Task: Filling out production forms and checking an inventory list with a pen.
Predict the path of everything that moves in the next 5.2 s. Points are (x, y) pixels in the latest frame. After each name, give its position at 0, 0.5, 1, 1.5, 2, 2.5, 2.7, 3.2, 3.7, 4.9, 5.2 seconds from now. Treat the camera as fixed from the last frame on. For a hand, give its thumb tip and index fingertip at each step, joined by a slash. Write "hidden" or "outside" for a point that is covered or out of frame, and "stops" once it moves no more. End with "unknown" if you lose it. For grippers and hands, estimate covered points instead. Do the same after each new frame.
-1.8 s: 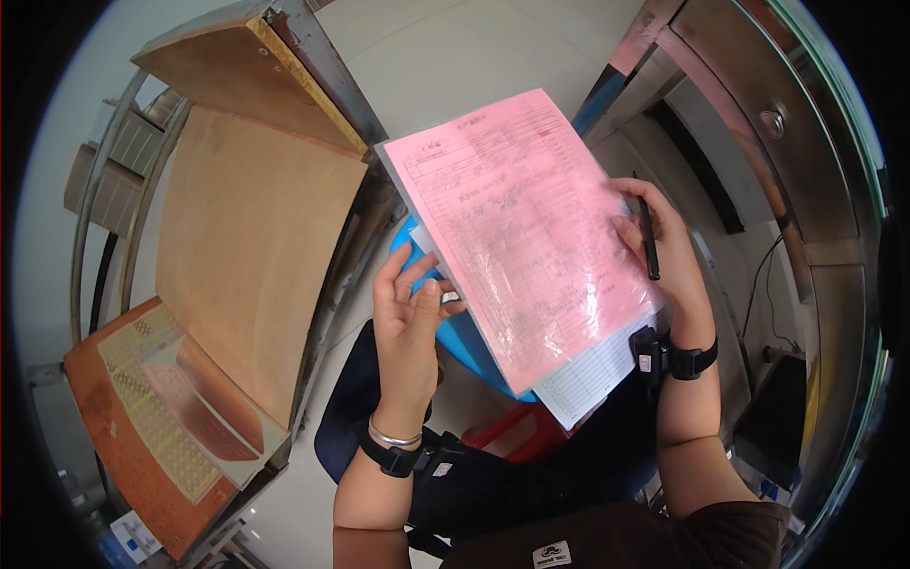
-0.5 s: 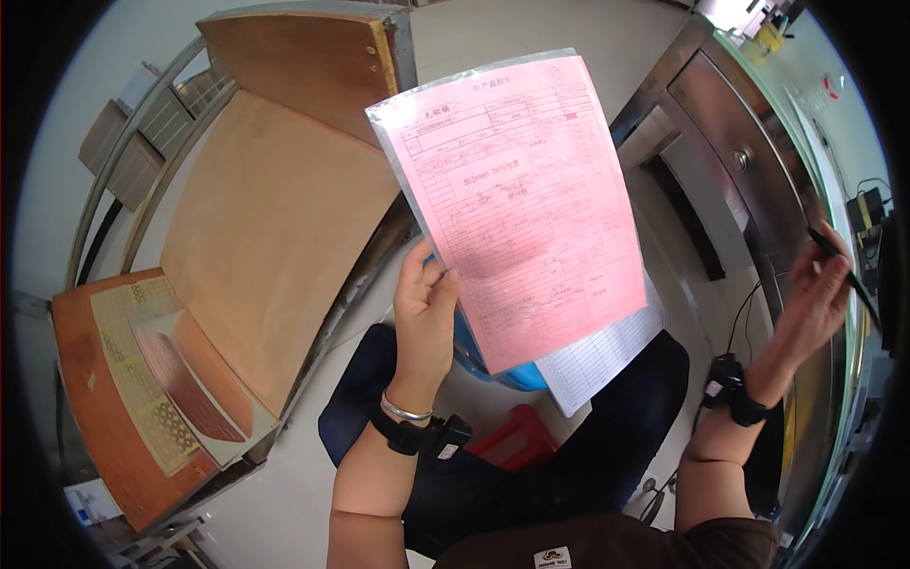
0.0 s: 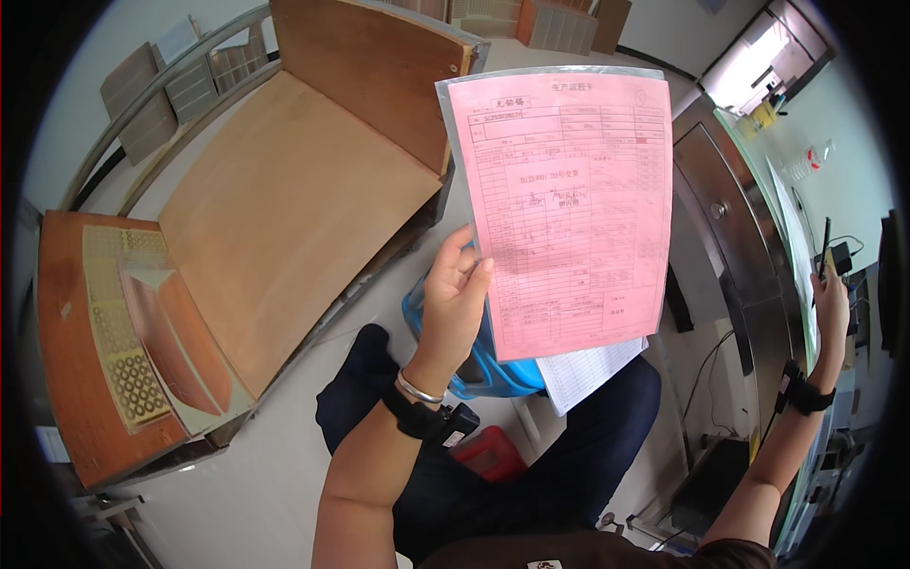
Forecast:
pink production form in plastic sleeve: (566, 213) (564, 205) (549, 201) (447, 190) (479, 197) (557, 336) (532, 354) (447, 313) (300, 280) (250, 324) (250, 324)
black pen: (825, 249) (806, 230) hidden hidden hidden hidden hidden hidden hidden hidden hidden
stack of copper circuit panels: (182, 346) (182, 346) (182, 346) (182, 346) (182, 346) (181, 348) (179, 334) stops
left hand: (489, 261)/(484, 228) (482, 257)/(479, 221) (483, 254)/(478, 218) (397, 252)/(389, 222) (339, 278)/(321, 248) (217, 431)/(198, 426) (220, 410)/(204, 411) (225, 400)/(197, 406) (231, 404)/(204, 414) (225, 413)/(212, 398) (227, 430)/(206, 414)
right hand: (818, 273)/(826, 269) (805, 254)/(810, 239) (797, 226)/(793, 212) (723, 188)/(716, 153) (608, 225)/(592, 191) (663, 331)/(646, 294) (673, 359)/(656, 319) (572, 304)/(548, 280) (353, 249)/(337, 232) (208, 372)/(198, 333) (220, 362)/(208, 317)

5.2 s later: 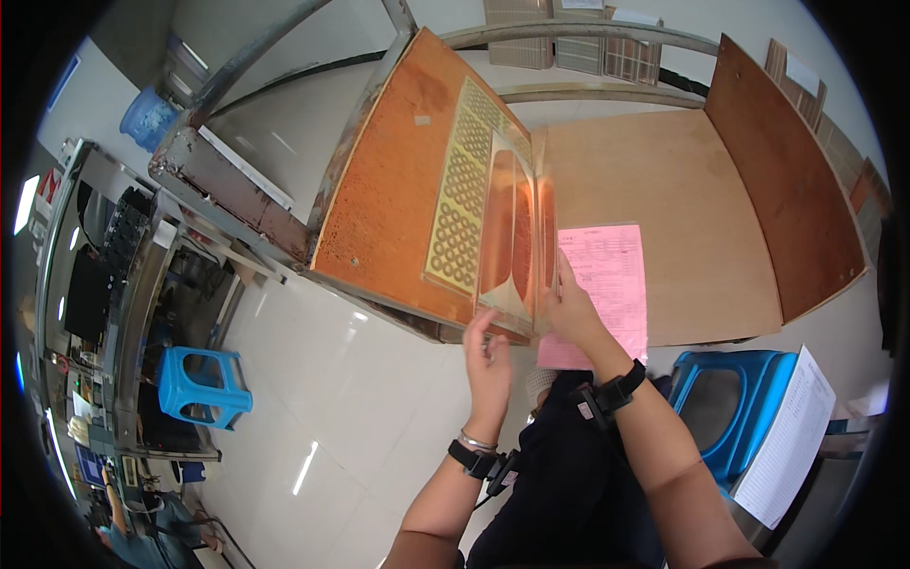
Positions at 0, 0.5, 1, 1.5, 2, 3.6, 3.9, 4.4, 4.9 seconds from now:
pink production form in plastic sleeve: (600, 292) (600, 292) (600, 292) (594, 294) (605, 289) (531, 249) (539, 247) (419, 227) (453, 221)
stack of copper circuit panels: (518, 235) (517, 237) (513, 227) (515, 231) (519, 229) (541, 153) (543, 151) (542, 229) (509, 227)
left hand: (510, 341)/(504, 315) (507, 345)/(483, 316) (539, 341)/(524, 307) (512, 319)/(490, 291) (512, 316)/(499, 291) (487, 249)/(434, 220) (496, 251)/(451, 227) (409, 289)/(414, 284) (465, 291)/(451, 277)
right hand: (546, 291)/(563, 251) (552, 295)/(565, 246) (538, 287)/(553, 253) (622, 275)/(635, 253) (642, 270)/(649, 264) (571, 256)/(567, 261) (573, 253)/(567, 257) (572, 248)/(579, 230) (506, 314)/(504, 287)

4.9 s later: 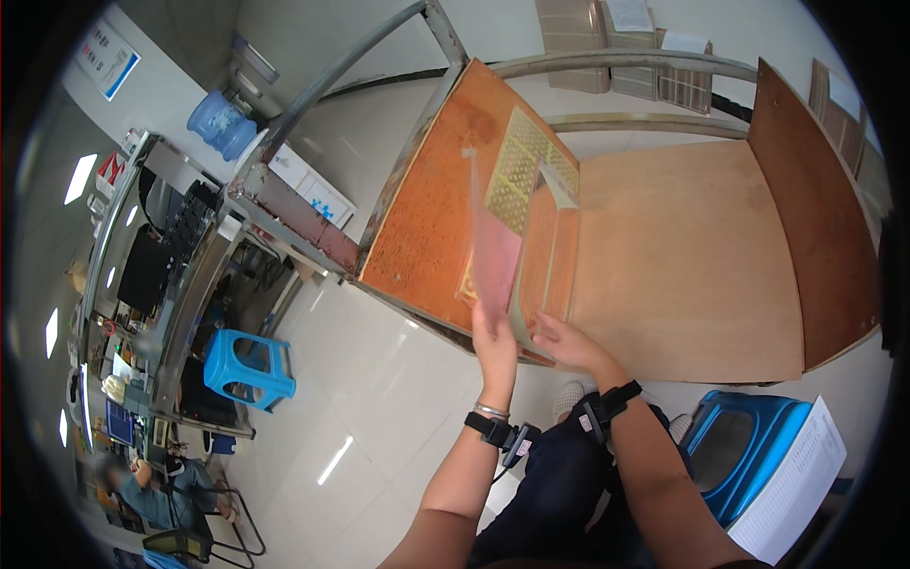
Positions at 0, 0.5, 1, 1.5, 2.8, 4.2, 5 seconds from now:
pink production form in plastic sleeve: (493, 249) (564, 281) (619, 288) (749, 234) (510, 119) (512, 135) (512, 135)
stack of copper circuit panels: (550, 256) (565, 209) (582, 216) (646, 284) (505, 191) (520, 235) (520, 235)
metal cart with wooden panels: (661, 256) (661, 256) (661, 256) (661, 256) (661, 256) (702, 289) (701, 268)
left hand: (500, 311)/(491, 297) (526, 304)/(517, 287) (592, 310)/(585, 284) (580, 318)/(585, 313) (537, 265)/(543, 253) (340, 230)/(312, 223) (360, 230)/(341, 221)
right hand: (539, 336)/(542, 311) (535, 352)/(538, 330) (567, 314)/(570, 303) (708, 270)/(702, 266) (553, 201)/(560, 182) (760, 500)/(777, 480) (776, 544)/(774, 542)

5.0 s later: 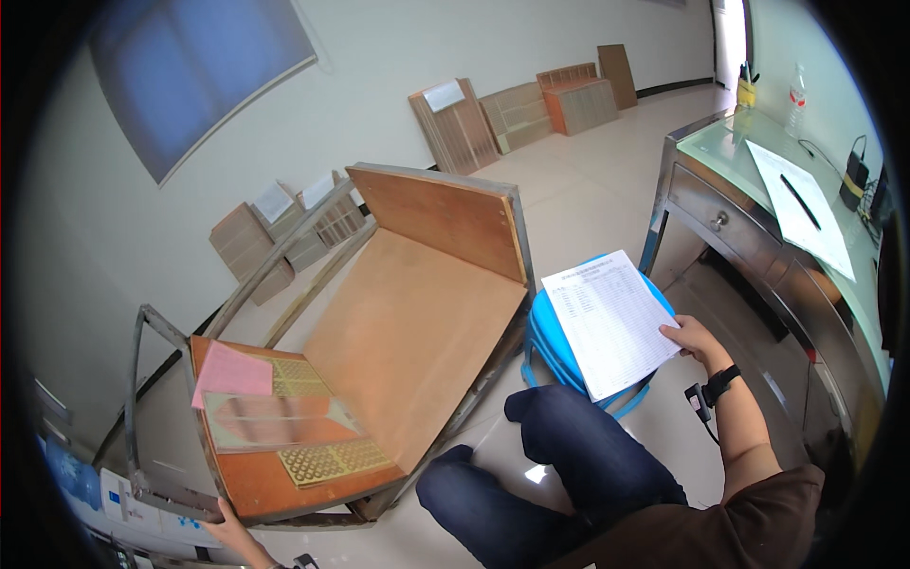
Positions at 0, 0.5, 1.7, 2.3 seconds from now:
white inventory list: (611, 321) (625, 253) (733, 127) (723, 116)
metal cart with wooden panels: (391, 341) (390, 339) (399, 329) (428, 295)
left hand: (216, 501)/(202, 506) (224, 515)/(198, 526) (240, 557)/outside (319, 373)/(300, 369)
right hand: (662, 327)/(664, 328) (691, 260)/(681, 259) (746, 128)/(755, 115) (608, 239)/(600, 225)

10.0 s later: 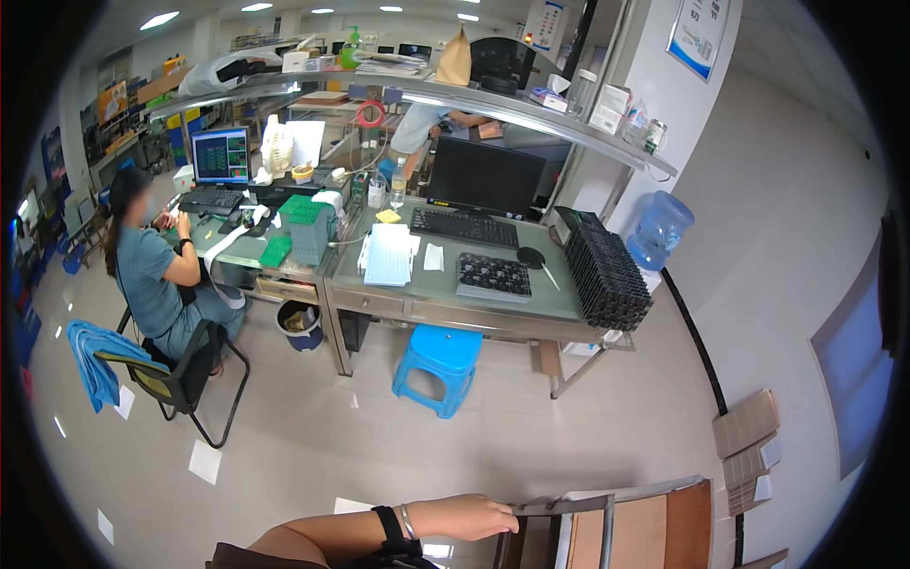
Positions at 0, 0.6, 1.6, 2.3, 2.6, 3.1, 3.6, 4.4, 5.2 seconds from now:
metal cart with wooden panels: (626, 533) (640, 534) (704, 502) (707, 514) (704, 513) (720, 512) (727, 527) (736, 535) outside
left hand: (504, 531)/(512, 529) (484, 512)/(493, 510) (634, 418)/(637, 423) (713, 436)/(712, 443) (730, 407)/(730, 413) (732, 400)/(730, 405) (698, 397)/(693, 401) (738, 463)/(735, 467) (742, 541)/(732, 544)
right hand: outside outside outside outside outside (647, 495)/(644, 497) (671, 516)/(669, 515) (690, 512)/(688, 514) outside

